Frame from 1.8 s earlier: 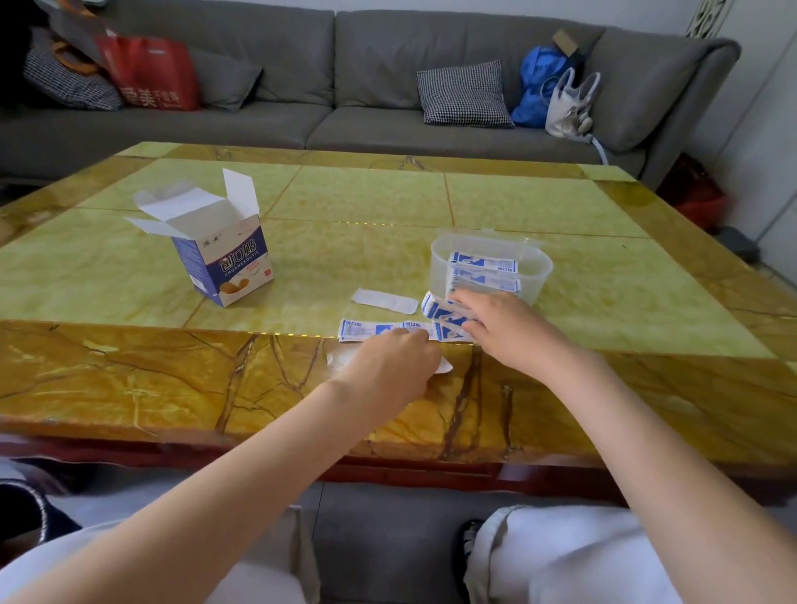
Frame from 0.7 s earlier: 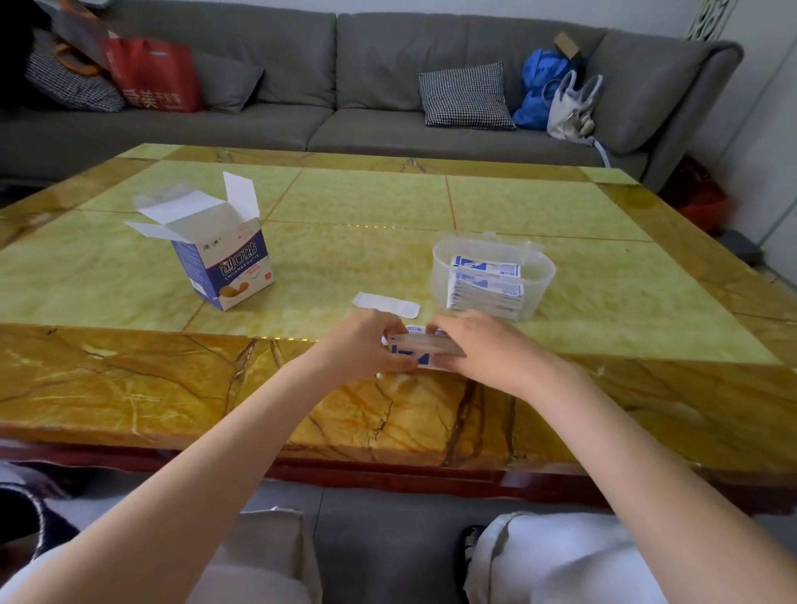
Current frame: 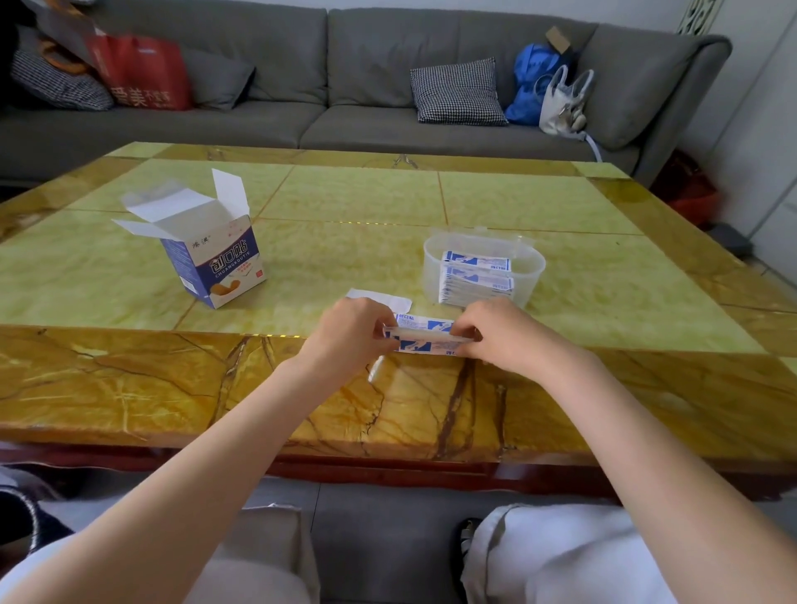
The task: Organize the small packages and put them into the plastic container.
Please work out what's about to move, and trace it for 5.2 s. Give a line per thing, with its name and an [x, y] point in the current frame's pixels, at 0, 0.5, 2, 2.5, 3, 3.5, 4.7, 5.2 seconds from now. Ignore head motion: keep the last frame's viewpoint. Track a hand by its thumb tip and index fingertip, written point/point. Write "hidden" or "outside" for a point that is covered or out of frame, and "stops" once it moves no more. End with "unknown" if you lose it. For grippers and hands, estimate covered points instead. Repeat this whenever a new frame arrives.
stack of blue-and-white bandage packets: [427, 340] [421, 335] [481, 263] [484, 264] [474, 266] stops
small bunch of blue-and-white bandage packets: [418, 323] [418, 323] [418, 323] [418, 323] [418, 323] [386, 326] [302, 291] [309, 296]
white-backed bandage packet: [380, 300] [380, 300] [380, 300] [380, 300] [380, 300] [380, 300] [354, 303] [353, 319]
left hand: [393, 337]/[396, 324] [379, 321]/[392, 311] [441, 231]/[436, 257] [448, 227]/[435, 260] [432, 197]/[420, 222] [362, 338]/[364, 320] [300, 283]/[304, 280] [306, 286]/[299, 282]
right hand: [452, 348]/[447, 338] [460, 329]/[438, 324] [523, 253]/[511, 258] [529, 252]/[516, 263] [523, 205]/[518, 230] [429, 330]/[427, 326] [363, 313]/[368, 304] [349, 323]/[364, 318]

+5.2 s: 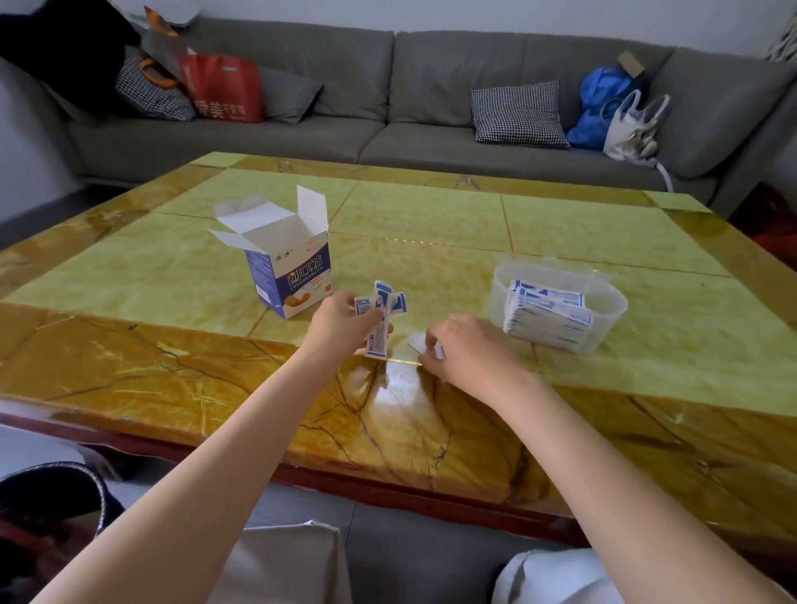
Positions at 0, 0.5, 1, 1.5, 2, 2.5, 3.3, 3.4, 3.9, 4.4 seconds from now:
small bunch of blue-and-white bandage packets: [380, 316] [383, 310] [421, 308] [418, 272] [450, 275] [435, 360] [447, 345] [447, 347] [543, 260] [551, 289]
white-backed bandage packet: [425, 345] [431, 314] [433, 313] hidden hidden hidden hidden hidden hidden hidden
left hand: [378, 306]/[369, 301] [383, 304]/[383, 304] [422, 307]/[419, 305] [410, 282]/[413, 282] [433, 313]/[426, 281] [424, 365]/[428, 328] [415, 334]/[421, 324] [411, 332]/[417, 321] [507, 247]/[496, 239] [521, 264]/[517, 265]
right hand: [418, 348]/[431, 343] [434, 306]/[438, 311] [433, 305]/[439, 305] [414, 285]/[425, 297] [467, 280]/[470, 259] [452, 351]/[448, 342] [468, 347]/[455, 335] [474, 343]/[454, 333] [587, 255]/[593, 250] [592, 281]/[579, 281]

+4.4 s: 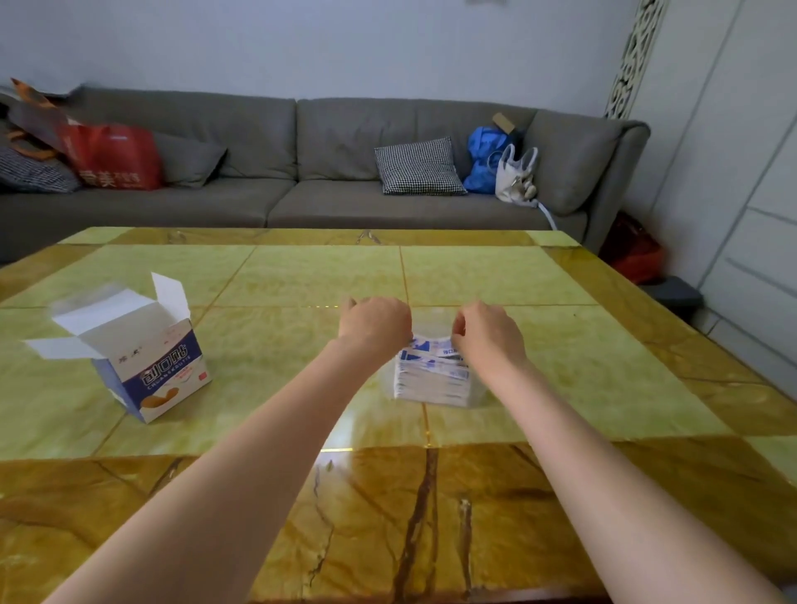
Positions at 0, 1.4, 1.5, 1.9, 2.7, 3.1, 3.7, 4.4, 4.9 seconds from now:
left hand: [401, 324]/[400, 324] [386, 276]/[381, 291] [392, 310]/[397, 316] [411, 344]/[409, 342] [430, 351]/[422, 348] [423, 351]/[418, 350] [420, 324]/[406, 351] [414, 315]/[381, 346] [371, 307]/[369, 323]
right hand: [468, 332]/[458, 333] [496, 311]/[483, 318] [462, 331]/[452, 335] [434, 357]/[433, 352] [451, 322]/[436, 328] [443, 336]/[412, 346] [466, 341]/[440, 348] [471, 342]/[457, 355] [484, 308]/[477, 321]

